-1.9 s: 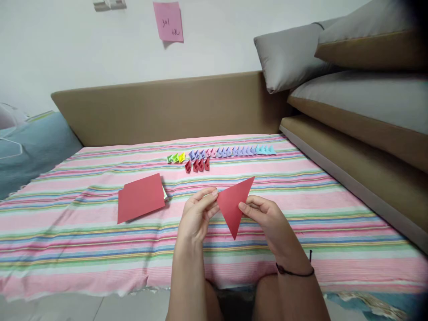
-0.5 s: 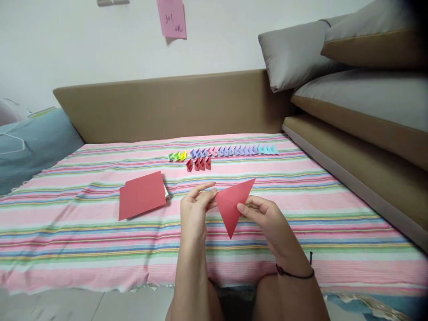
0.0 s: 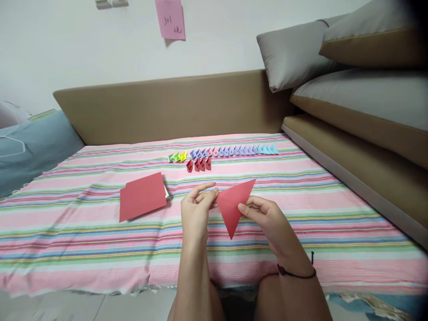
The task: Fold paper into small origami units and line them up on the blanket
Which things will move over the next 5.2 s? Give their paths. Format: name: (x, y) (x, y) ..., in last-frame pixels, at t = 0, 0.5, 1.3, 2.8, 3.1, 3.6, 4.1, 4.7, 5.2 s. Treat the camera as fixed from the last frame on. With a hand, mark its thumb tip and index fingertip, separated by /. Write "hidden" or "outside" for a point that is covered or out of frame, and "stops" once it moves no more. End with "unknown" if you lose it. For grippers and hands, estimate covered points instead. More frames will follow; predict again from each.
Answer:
red origami paper: (233, 203) (240, 198) (240, 194) (242, 234) (251, 298) outside (266, 257) (243, 247) (246, 247)
left hand: (220, 188)/(215, 184) (208, 180)/(206, 175) (241, 196)/(237, 201) (234, 221)/(235, 222) (240, 271)/(242, 272) outside (242, 269)/(235, 229) (250, 252)/(247, 244) (234, 249)/(234, 241)
right hand: (237, 205)/(237, 209) (244, 198)/(246, 207) (244, 193)/(244, 198) (245, 239)/(247, 240) (275, 297)/(267, 264) outside/(292, 315) (314, 271)/(301, 247) (266, 267)/(265, 250) (277, 271)/(272, 255)

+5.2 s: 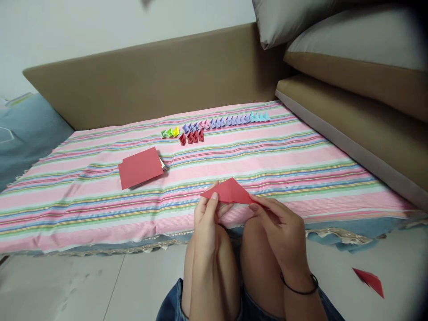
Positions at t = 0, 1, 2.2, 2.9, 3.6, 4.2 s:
red origami paper: (229, 192) (229, 197) (226, 187) (221, 149) (219, 171) (233, 167)
left hand: (218, 193)/(220, 190) (232, 201)/(224, 181) (232, 190)/(221, 173) (207, 154)/(218, 132) (220, 166)/(215, 162) (231, 174)/(221, 165)
right hand: (254, 205)/(251, 195) (246, 210)/(241, 200) (249, 207)/(245, 194) (229, 148)/(222, 132) (230, 166)/(226, 165) (243, 151)/(241, 156)

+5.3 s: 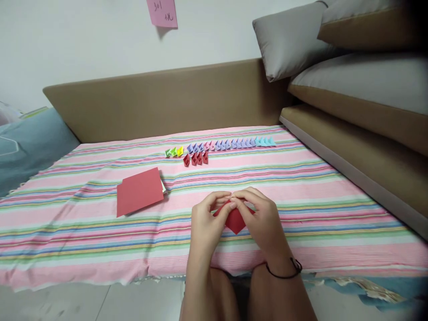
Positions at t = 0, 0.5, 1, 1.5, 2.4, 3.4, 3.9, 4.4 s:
red origami paper: (235, 218) (231, 213) (226, 207) (241, 198) (241, 209) (244, 209) (246, 209) (244, 206)
left hand: (234, 203)/(231, 194) (229, 199)/(223, 191) (218, 194)/(212, 188) (236, 215)/(232, 195) (236, 223)/(232, 201) (243, 216)/(249, 208) (238, 206)/(236, 190) (240, 210)/(239, 198)
right hand: (237, 199)/(232, 202) (236, 199)/(234, 203) (243, 194)/(238, 193) (247, 196)/(248, 187) (254, 217)/(251, 203) (255, 212)/(249, 206) (254, 204)/(255, 201) (250, 213)/(246, 204)

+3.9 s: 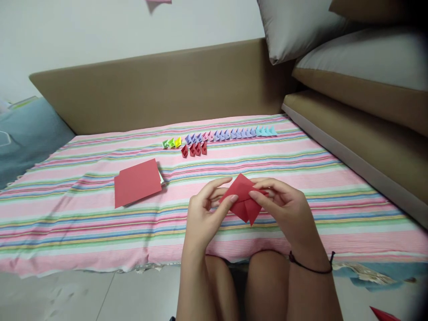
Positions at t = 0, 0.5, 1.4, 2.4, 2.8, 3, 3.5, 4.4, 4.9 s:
left hand: (236, 196)/(234, 180) (238, 200)/(237, 188) (239, 193)/(234, 180) (236, 190)/(237, 192) (236, 190)/(237, 190) (237, 191)/(237, 191) (228, 186)/(229, 186) stops
right hand: (252, 193)/(253, 190) (248, 203)/(244, 194) (244, 189)/(248, 187) (242, 193)/(244, 186) (242, 193)/(244, 186) (244, 192)/(244, 186) (243, 191)/(247, 169) (239, 193)/(245, 174) (241, 188)/(250, 173)

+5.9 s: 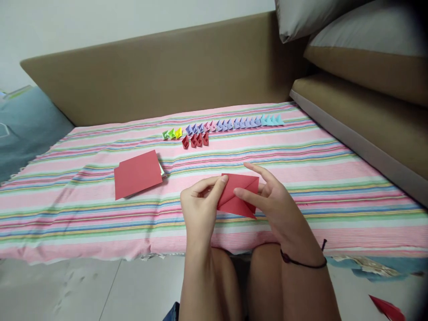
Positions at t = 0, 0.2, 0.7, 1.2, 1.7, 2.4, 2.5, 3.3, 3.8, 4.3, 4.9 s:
red origami paper: (238, 194) (240, 194) (234, 184) (220, 174) (220, 175) (214, 175) (214, 175) (241, 176) (240, 188) (244, 184) (237, 186)
left hand: (228, 178)/(227, 177) (228, 179)/(229, 178) (219, 174)/(220, 174) (201, 174)/(203, 173) (200, 175)/(206, 177) (194, 174)/(197, 174) (194, 174)/(197, 174) (236, 185)/(229, 176) (237, 190)/(225, 181) (240, 187)/(226, 172) (234, 187)/(221, 176)
right hand: (238, 188)/(245, 162) (238, 188)/(242, 164) (241, 181)/(250, 160) (213, 184)/(209, 184) (211, 188)/(209, 193) (203, 201)/(203, 193) (204, 202)/(203, 195) (243, 180)/(241, 179) (244, 193)/(243, 196) (249, 188)/(245, 188) (257, 191)/(255, 194)

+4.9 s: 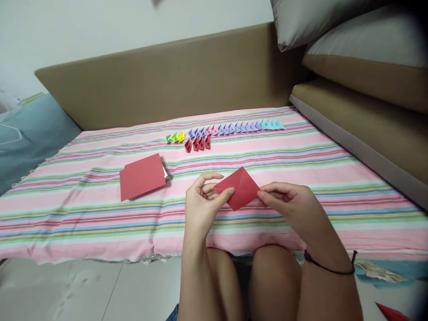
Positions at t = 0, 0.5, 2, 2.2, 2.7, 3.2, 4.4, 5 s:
red origami paper: (239, 188) (240, 183) (250, 194) (251, 196) (252, 195) (250, 194) (251, 195) (247, 198)
left hand: (235, 188)/(223, 179) (227, 183)/(223, 182) (235, 184)/(233, 181) (247, 190)/(238, 174) (242, 187)/(233, 179) (239, 184)/(233, 176) (239, 186)/(232, 183) (238, 186)/(232, 185)
right hand: (257, 193)/(256, 195) (260, 185)/(251, 174) (257, 186)/(259, 186) (255, 186)/(256, 185) (250, 186)/(257, 165) (246, 189)/(250, 170) (247, 190)/(252, 172) (248, 185)/(250, 187)

